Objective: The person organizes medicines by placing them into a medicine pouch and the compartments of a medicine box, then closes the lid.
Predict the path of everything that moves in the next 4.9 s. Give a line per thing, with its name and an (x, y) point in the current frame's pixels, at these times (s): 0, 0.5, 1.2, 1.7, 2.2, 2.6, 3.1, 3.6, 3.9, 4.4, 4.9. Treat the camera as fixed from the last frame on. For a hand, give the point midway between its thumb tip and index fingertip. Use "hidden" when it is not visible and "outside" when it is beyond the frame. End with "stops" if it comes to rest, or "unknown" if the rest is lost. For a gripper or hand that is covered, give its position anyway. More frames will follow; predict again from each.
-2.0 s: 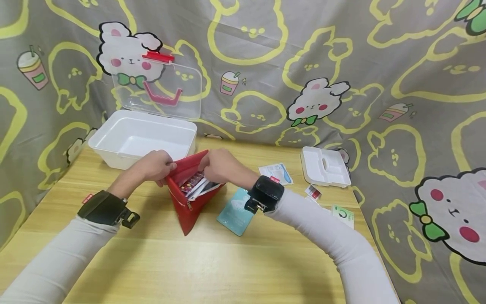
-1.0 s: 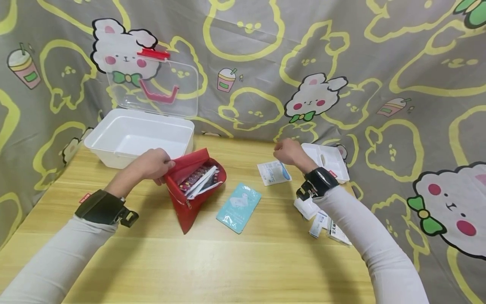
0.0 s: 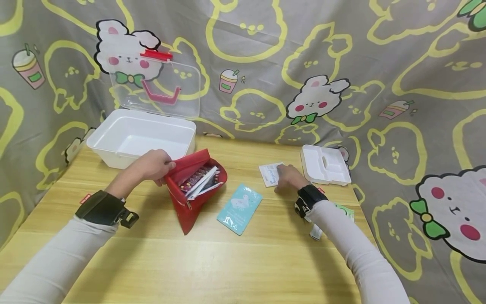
small white and blue sachet: (271, 174) (273, 177) (276, 163) (266, 159) (257, 153) (236, 148) (205, 156) (201, 177) (197, 184) (192, 188) (189, 192)
right hand: (278, 179) (279, 182) (287, 172) (277, 159) (269, 152) (247, 144) (221, 148) (210, 167) (204, 176) (197, 183) (194, 189)

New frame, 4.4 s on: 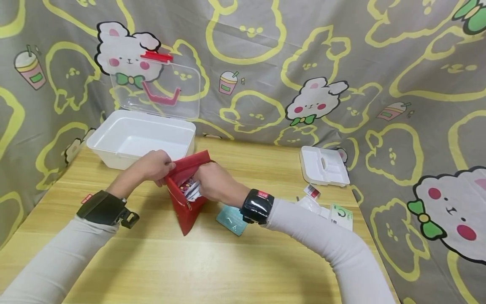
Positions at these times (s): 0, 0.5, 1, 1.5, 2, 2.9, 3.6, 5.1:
teal flat packet: (234, 217) (234, 217) (234, 217) (234, 217) (234, 217) (236, 212) (239, 210) (247, 205)
right hand: (197, 184) (194, 190) (194, 189) (203, 164) (232, 164) (236, 206) (238, 205) (251, 200)

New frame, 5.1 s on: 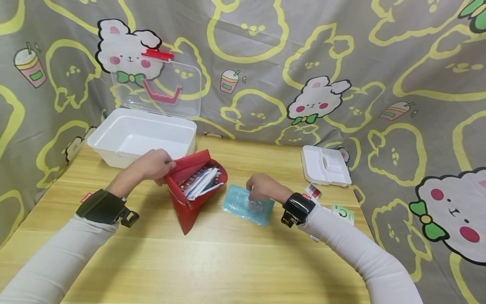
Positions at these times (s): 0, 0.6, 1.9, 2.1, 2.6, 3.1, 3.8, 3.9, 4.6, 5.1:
teal flat packet: (248, 205) (251, 193) (218, 169) (213, 174) (204, 176) (201, 178) (203, 178) (202, 179) (196, 180) (194, 181)
right hand: (252, 199) (251, 188) (223, 159) (218, 164) (212, 164) (206, 169) (210, 169) (208, 169) (204, 170) (200, 170)

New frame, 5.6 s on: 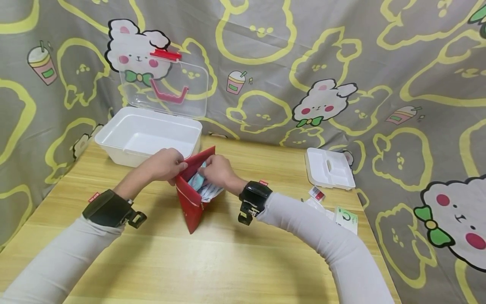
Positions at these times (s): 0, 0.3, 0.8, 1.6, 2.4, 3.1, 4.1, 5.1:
red zippered medicine pouch: (196, 189) (195, 190) (196, 190) (194, 190) (196, 190) (199, 190) (200, 189) (222, 185)
left hand: (185, 169) (185, 169) (184, 169) (182, 169) (182, 169) (182, 169) (186, 169) (223, 164)
right hand: (200, 172) (197, 175) (190, 180) (194, 172) (207, 162) (234, 170) (227, 183) (241, 186)

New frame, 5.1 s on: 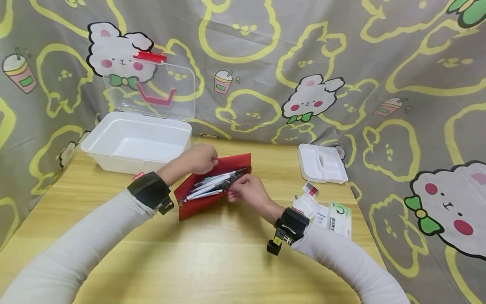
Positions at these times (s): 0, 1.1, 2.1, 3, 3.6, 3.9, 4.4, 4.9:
left hand: (212, 165) (220, 183) (216, 174) (213, 172) (214, 181) (208, 176) (207, 168) (205, 170)
right hand: (232, 186) (236, 188) (233, 189) (233, 163) (234, 160) (231, 160) (227, 159) (232, 158)

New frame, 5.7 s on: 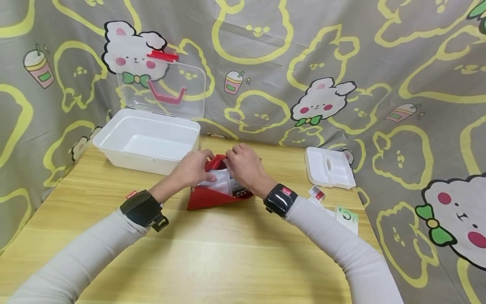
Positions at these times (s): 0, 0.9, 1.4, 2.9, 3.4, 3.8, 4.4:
red zippered medicine pouch: (219, 184) (219, 180) (216, 178) (218, 177) (219, 176) (226, 174) (229, 174)
left hand: (214, 170) (211, 170) (207, 168) (224, 165) (220, 165) (205, 158) (202, 161)
right hand: (226, 158) (230, 157) (234, 158) (240, 171) (241, 171) (250, 172) (253, 169)

